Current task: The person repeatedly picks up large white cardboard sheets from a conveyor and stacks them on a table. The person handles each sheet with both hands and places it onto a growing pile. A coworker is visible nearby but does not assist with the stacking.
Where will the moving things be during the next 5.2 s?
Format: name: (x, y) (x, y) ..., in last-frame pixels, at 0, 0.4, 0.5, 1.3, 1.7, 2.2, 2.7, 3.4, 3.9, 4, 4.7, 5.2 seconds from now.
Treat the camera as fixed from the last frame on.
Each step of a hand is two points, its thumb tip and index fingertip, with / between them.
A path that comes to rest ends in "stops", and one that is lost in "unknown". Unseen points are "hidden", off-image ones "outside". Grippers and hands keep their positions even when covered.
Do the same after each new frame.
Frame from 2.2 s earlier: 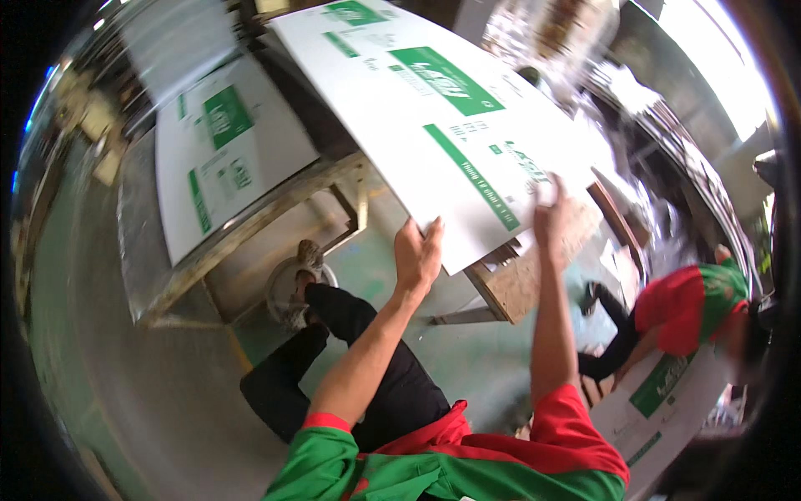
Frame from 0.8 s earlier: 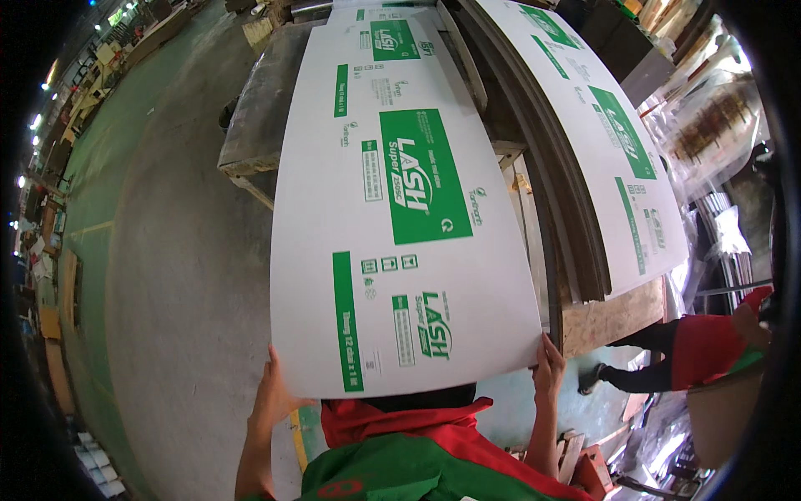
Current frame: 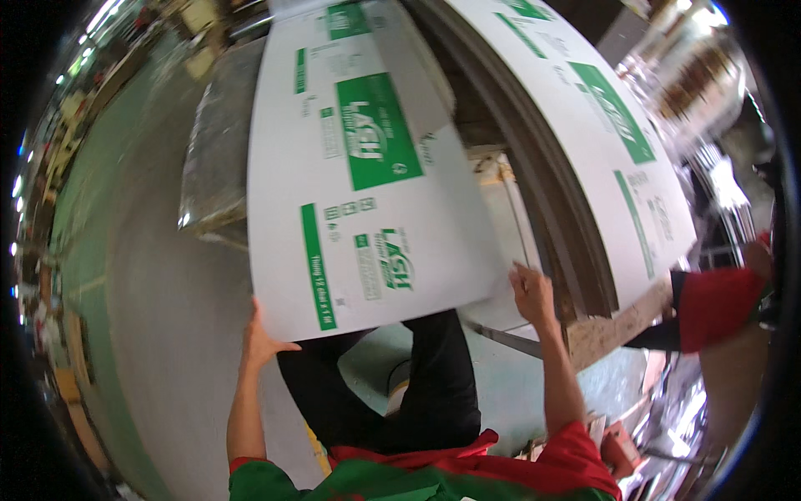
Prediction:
white cardboard sheet with green print: (357, 144) (374, 117) (374, 117) (374, 117) (374, 117) hidden hidden hidden hidden hidden hidden hidden
white cardboard sheet with green print: (588, 119) (595, 135) (591, 140) (527, 170) (340, 226) (336, 246) (339, 199) (358, 111) (366, 176) stops
white cardboard sheet with green print: hidden hidden hidden hidden hidden (598, 103) (598, 103) (598, 103) (608, 151) (575, 175) (364, 248) (385, 284)
left hand: (301, 349)/(259, 293) (365, 291)/(332, 268) (473, 305)/(462, 288) (381, 377)/(375, 367) (280, 409)/(261, 387) (278, 419)/(259, 400) (267, 385)/(253, 370) (279, 258)/(253, 244) (467, 355)/(484, 332) (467, 375)/(480, 350) (288, 451)/(264, 425) (306, 452)/(283, 435)
right hand: (524, 275)/(524, 264) (598, 257)/(614, 238) (579, 265)/(596, 248) (619, 325)/(615, 317) (521, 339)/(523, 326) (532, 363)/(530, 358) (533, 343)/(529, 342) (586, 274)/(611, 246) (576, 363)/(589, 353) (557, 402)/(575, 390) (557, 371)/(560, 351) (553, 393)/(555, 377)

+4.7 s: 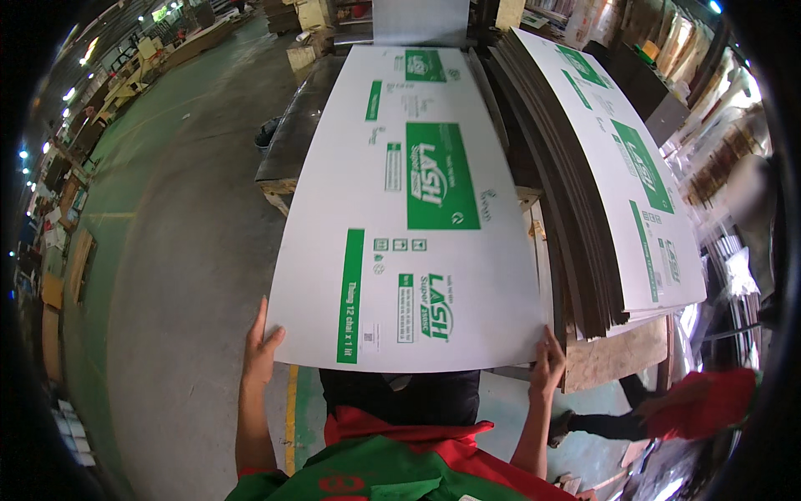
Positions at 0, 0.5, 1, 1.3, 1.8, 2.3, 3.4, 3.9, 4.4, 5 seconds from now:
white cardboard sheet with green print: (416, 185) (422, 213) (426, 215) (426, 172) (434, 130) (411, 60) (411, 60) (411, 60) hidden hidden
white cardboard sheet with green print: (619, 165) (619, 165) (619, 165) (619, 165) (622, 168) (599, 189) (417, 236) (413, 228) (413, 166) (424, 165)
left hand: (284, 329)/(273, 304) (293, 354)/(279, 335) (302, 349)/(289, 334) (311, 278)/(302, 271) (362, 230)/(351, 213) (507, 264)/(511, 277) (296, 388)/(280, 367) (288, 395)/(274, 378) (308, 286)/(296, 278) (386, 295)/(376, 275)
right hand: (542, 343)/(548, 327) (536, 374)/(541, 360) (542, 375)/(546, 364) (537, 299)/(540, 290) (668, 254)/(659, 268) (667, 352)/(669, 354) (531, 388)/(536, 375) (536, 408)/(540, 395) (532, 295)/(532, 290) (603, 330)/(616, 316)

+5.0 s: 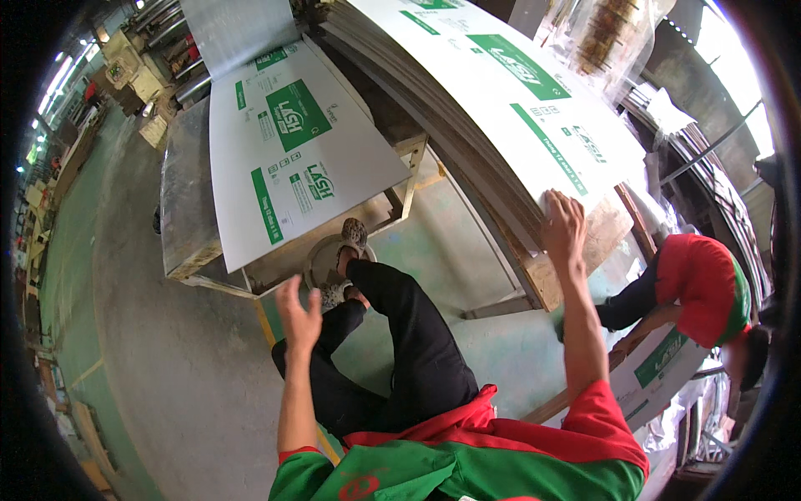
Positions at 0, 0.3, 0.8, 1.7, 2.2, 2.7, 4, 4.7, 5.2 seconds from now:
white cardboard sheet with green print: (507, 81) (500, 98) (434, 193) (341, 263) (325, 243) (304, 181) (243, 98) stops
white cardboard sheet with green print: hidden hidden hidden hidden hidden (524, 78) (430, 189) (318, 273) (319, 268)
left hand: (313, 293)/(295, 280) (369, 326)/(388, 292) (351, 416)/(339, 388) (320, 442)/(303, 430) (302, 424)/(288, 417) (265, 325)/(251, 322) (344, 396)/(339, 373) (298, 422)/(282, 413) (305, 438)/(289, 429)
right hand: (549, 213)/(555, 192) (507, 280)/(505, 262) (588, 322)/(598, 315) (516, 336)/(517, 322) (506, 316)/(508, 306) (445, 254)/(450, 237) (608, 306)/(624, 294) (499, 322)/(501, 309) (517, 337)/(521, 328)

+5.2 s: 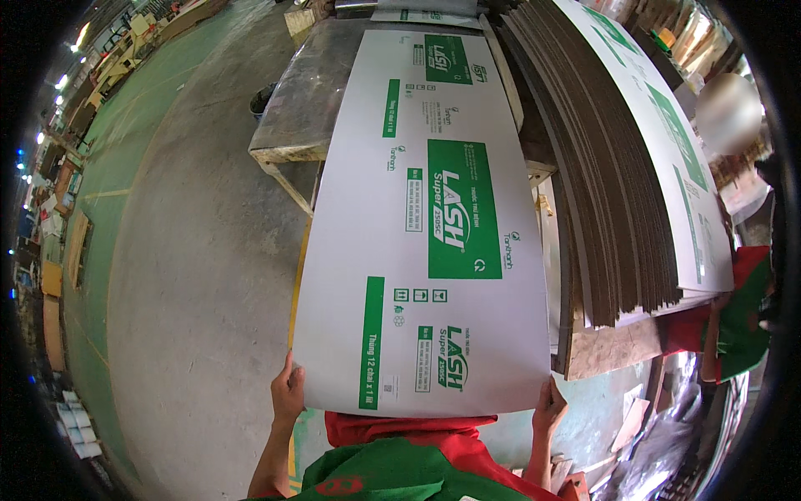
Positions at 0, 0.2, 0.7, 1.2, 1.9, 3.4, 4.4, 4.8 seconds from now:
white cardboard sheet with green print: (436, 213) (437, 170) (455, 127) (567, 232) hidden hidden hidden hidden
white cardboard sheet with green print: (661, 138) (661, 138) (661, 138) (669, 166) (497, 158) (448, 123) (472, 52) (472, 52)
white cardboard sheet with green print: hidden hidden hidden (657, 146) (657, 146) (657, 146) (653, 155) (583, 145)
left hand: (301, 365)/(289, 347) (311, 302)/(299, 286) (316, 219)/(304, 223) (413, 270)/(434, 246) (269, 320)/(266, 297) (317, 233)/(303, 226) (465, 208)/(478, 198) (356, 299)/(358, 271)
right hand: (548, 379)/(553, 373) (549, 319)/(552, 314) (554, 260)/(569, 244) (624, 310)/(636, 295) (587, 366)/(593, 350) (564, 251)/(561, 246) (625, 287)/(633, 260) (654, 364)/(658, 350)

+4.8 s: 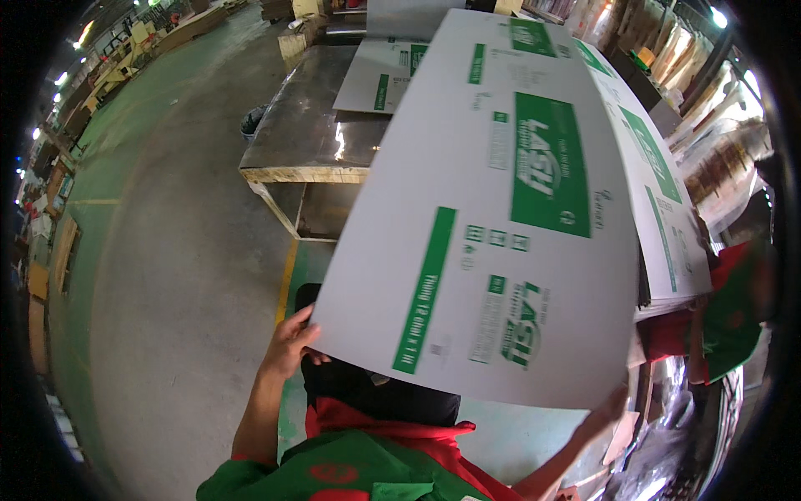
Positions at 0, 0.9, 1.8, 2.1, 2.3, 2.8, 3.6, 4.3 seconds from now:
white cardboard sheet with green print: (513, 182) (394, 192) (410, 129) (419, 116) (400, 92) (400, 92) hidden hidden
white cardboard sheet with green print: (645, 157) (645, 157) (645, 157) (645, 157) (631, 152) (558, 185) (402, 198) (406, 186)
left hand: (316, 322)/(321, 299) (287, 377)/(262, 317) (311, 267)/(272, 226) (327, 218)/(287, 196) (388, 217)/(370, 200) (371, 279)/(394, 240) (303, 370)/(271, 315) (293, 368)/(267, 309)
right hand: (617, 384)/(622, 370) (504, 365)/(523, 342) (486, 271)/(517, 249) (564, 265)/(595, 244) (641, 249)/(648, 235) (669, 333)/(687, 325) (495, 369)/(521, 335) (487, 397)/(522, 356)

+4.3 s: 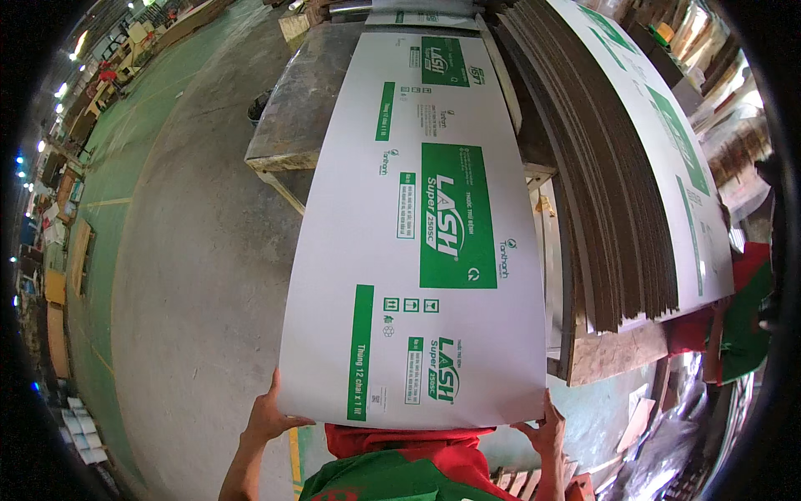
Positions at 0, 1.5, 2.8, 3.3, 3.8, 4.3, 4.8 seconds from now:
white cardboard sheet with green print: (428, 219) (434, 143) (434, 143) hidden hidden hidden hidden
white cardboard sheet with green print: (661, 144) (614, 171) (406, 244) (428, 188) (434, 131) (450, 133) (450, 133)
white cardboard sheet with green print: hidden (659, 159) (659, 159) (659, 159) (659, 159) (663, 176) (616, 213)
left hand: (320, 422)/(285, 362) (487, 299)/(513, 273) (315, 429)/(279, 373) (338, 362)/(308, 304) (338, 271)/(309, 229) (414, 261)/(394, 235) (457, 348)/(458, 308)
right hand: (511, 426)/(548, 386) (594, 378)/(615, 363) (528, 401)/(536, 386) (539, 325)/(544, 314) (527, 247)/(535, 236) (644, 334)/(663, 324) (640, 428)/(655, 420)

